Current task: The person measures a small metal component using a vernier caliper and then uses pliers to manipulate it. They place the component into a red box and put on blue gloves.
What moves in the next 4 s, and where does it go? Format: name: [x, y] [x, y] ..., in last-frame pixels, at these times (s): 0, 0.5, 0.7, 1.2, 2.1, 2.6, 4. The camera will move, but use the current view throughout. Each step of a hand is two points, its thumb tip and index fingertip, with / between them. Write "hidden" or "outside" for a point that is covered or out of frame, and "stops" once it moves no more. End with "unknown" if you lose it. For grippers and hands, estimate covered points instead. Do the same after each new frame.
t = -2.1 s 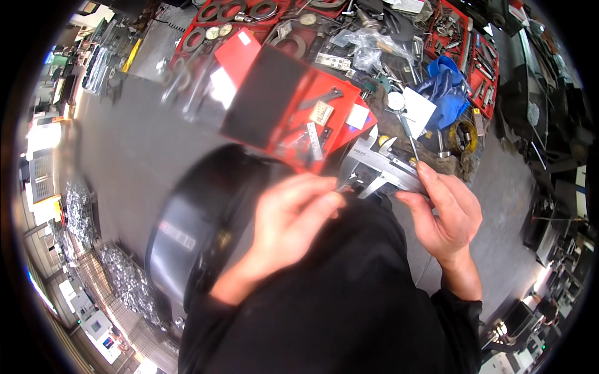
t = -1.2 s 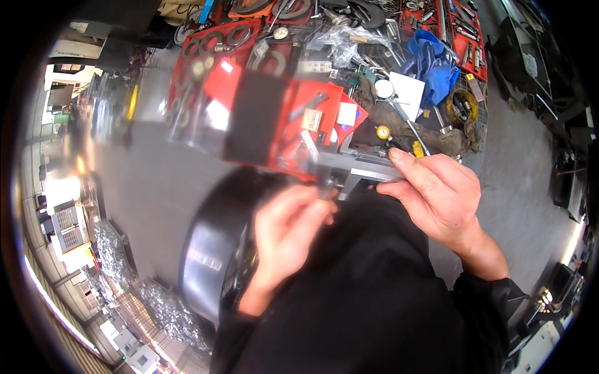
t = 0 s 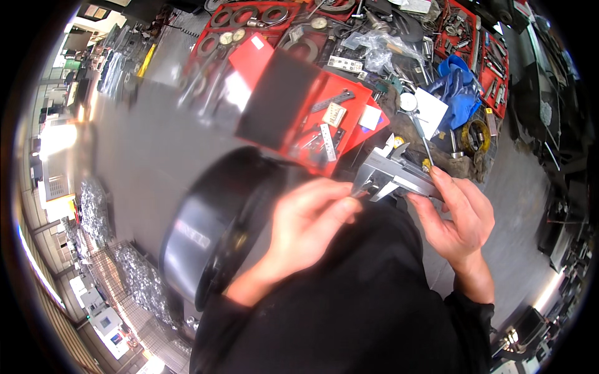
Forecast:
steel vernier caliper: [399, 176] [399, 173] [398, 174] [400, 176] [400, 173] [397, 171] [440, 110]
small cylindrical metal component: [360, 194] [360, 192] [362, 193] [364, 195] [363, 193] [360, 189] [346, 178]
left hand: [349, 204]/[356, 192] [350, 203]/[357, 189] [350, 204]/[357, 189] [351, 206]/[358, 194] [351, 206]/[357, 193] [348, 201]/[354, 188] [337, 193]/[342, 180]
right hand: [413, 195]/[434, 168] [411, 195]/[432, 165] [412, 195]/[433, 166] [413, 198]/[433, 168] [411, 197]/[431, 165] [408, 195]/[429, 164] [439, 137]/[455, 117]

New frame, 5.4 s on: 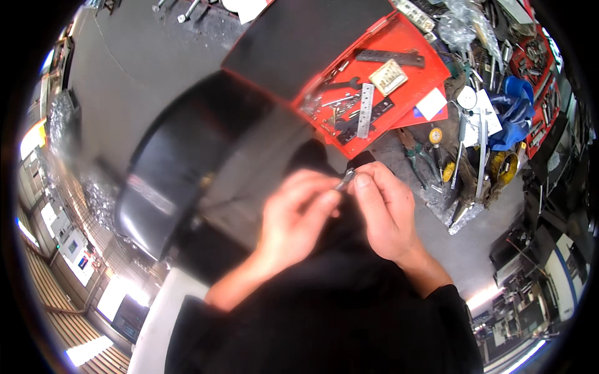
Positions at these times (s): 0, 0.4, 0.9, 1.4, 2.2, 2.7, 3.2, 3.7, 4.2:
small cylindrical metal component: [345, 180] [340, 161] [336, 156] [333, 151] [338, 148] [325, 147] [320, 149] [316, 149] [306, 152]
left hand: [334, 195]/[340, 185] [329, 178]/[335, 169] [330, 173]/[333, 165] [327, 168]/[331, 160] [330, 161]/[334, 155] [318, 162]/[323, 155] [314, 164]/[319, 156] [310, 166]/[315, 157] [301, 169]/[305, 160]
right hand: [359, 178]/[352, 183] [347, 159]/[347, 158] [344, 151]/[342, 151] [341, 148]/[341, 140] [347, 146]/[347, 144] [358, 107]/[363, 101] [369, 73]/[366, 63] [368, 84]/[362, 73] [327, 118]/[316, 106]

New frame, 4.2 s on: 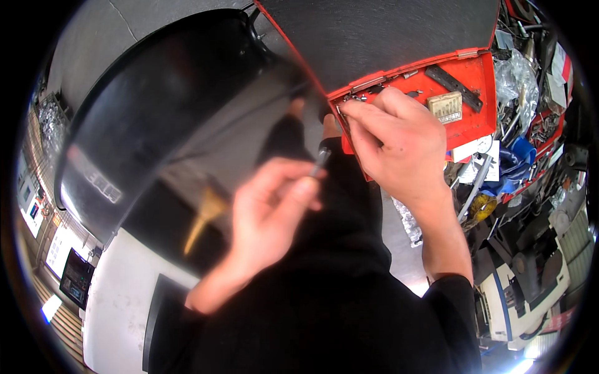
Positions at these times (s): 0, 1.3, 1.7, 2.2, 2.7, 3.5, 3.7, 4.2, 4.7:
small cylindrical metal component: [320, 160] [322, 159] [349, 177] [400, 237] [436, 270] [435, 277] [447, 284] [449, 305] [442, 305]
tiny threaded metal pin: hidden [382, 131] [421, 159] [431, 241] [440, 278] [447, 318] [447, 325] [455, 330] [451, 337]
left hand: [309, 182]/[316, 170] [311, 178]/[320, 168] [331, 199]/[340, 187] [384, 247]/[397, 231] [420, 286]/[425, 269] [419, 289]/[429, 277] [431, 298]/[437, 283] [428, 317]/[440, 306] [421, 318]/[432, 306]
right hand: [358, 123]/[351, 105] [389, 137]/[394, 132] [424, 162]/[424, 152] [432, 245]/[443, 245] [450, 293]/[458, 294] [436, 309]/[447, 311] [444, 325]/[450, 325] [451, 330]/[458, 330] [449, 334]/[456, 337]

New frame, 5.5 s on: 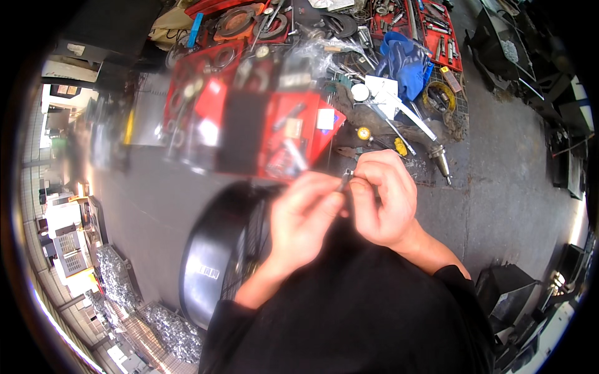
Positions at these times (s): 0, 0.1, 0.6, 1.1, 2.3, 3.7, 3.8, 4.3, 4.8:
small cylindrical metal component: [345, 180] [344, 179] [346, 183] [340, 180] [336, 178] [327, 168] [326, 168] [330, 169] [333, 173]
tiny threaded metal pin: hidden hidden hidden hidden [350, 186] [335, 166] [334, 166] [337, 167] [340, 171]
left hand: [336, 197]/[342, 185] [336, 195]/[341, 184] [338, 202]/[342, 189] [332, 200]/[337, 190] [328, 196]/[338, 187] [323, 186]/[329, 177] [323, 186]/[329, 177] [326, 189]/[331, 178] [329, 191]/[334, 182]
right hand: [348, 177]/[356, 171] [348, 178]/[357, 169] [349, 179]/[358, 178] [342, 182]/[350, 181] [355, 188]/[356, 185] [339, 171]/[342, 161] [339, 171]/[342, 161] [341, 171]/[344, 160] [346, 172]/[347, 169]

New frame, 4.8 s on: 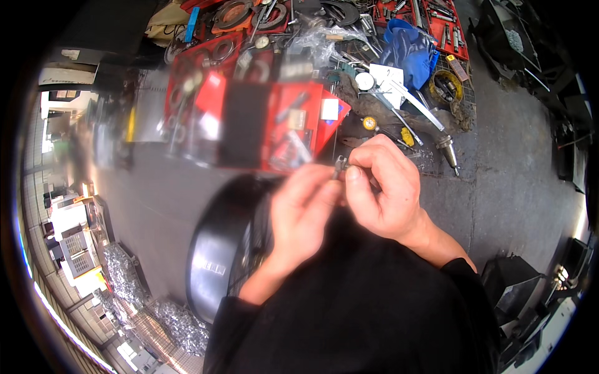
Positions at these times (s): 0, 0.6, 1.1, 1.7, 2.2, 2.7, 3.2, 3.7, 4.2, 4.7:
right hand: [353, 167]/[354, 164] [352, 170]/[355, 164] [345, 172]/[351, 169] [345, 172]/[356, 170] [347, 178]/[350, 163] [353, 170]/[354, 161] stops

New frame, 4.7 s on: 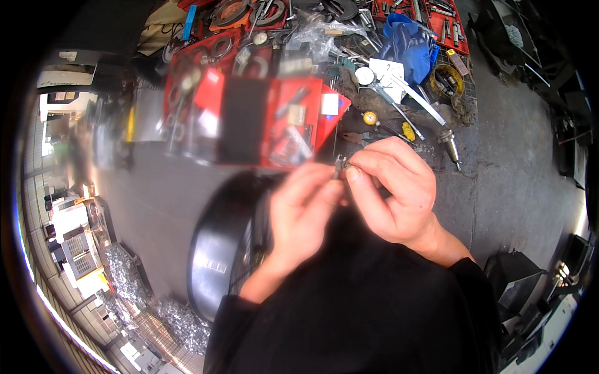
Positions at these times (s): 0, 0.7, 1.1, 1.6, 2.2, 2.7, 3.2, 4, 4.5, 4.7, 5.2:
steel vernier caliper: [405, 87] [405, 87] [405, 87] [405, 87] [405, 87] [405, 87] [402, 86] [393, 108] [362, 147] [357, 150] [358, 153]
small cylindrical metal component: [340, 167] [344, 170] [344, 168] [347, 167] [352, 169] [353, 177] [324, 182] [335, 178] stops
tiny threaded metal pin: [347, 165] hidden hidden [357, 167] [362, 164] hidden hidden hidden [346, 172] stops
left hand: [337, 185]/[343, 177] [338, 187]/[340, 176] [337, 186]/[342, 177] [342, 186]/[345, 174] [345, 185]/[347, 175] [343, 186]/[343, 175] [319, 198]/[321, 186] [327, 194]/[330, 182] stops
right hand: [355, 169]/[356, 161] [358, 171]/[358, 176] [352, 170]/[358, 165] [359, 168]/[364, 164] [363, 166]/[367, 164] [363, 172]/[363, 183] [408, 97]/[411, 83] [410, 146]/[417, 115] [386, 169]/[396, 134] [384, 172]/[395, 135] [385, 175]/[396, 137]

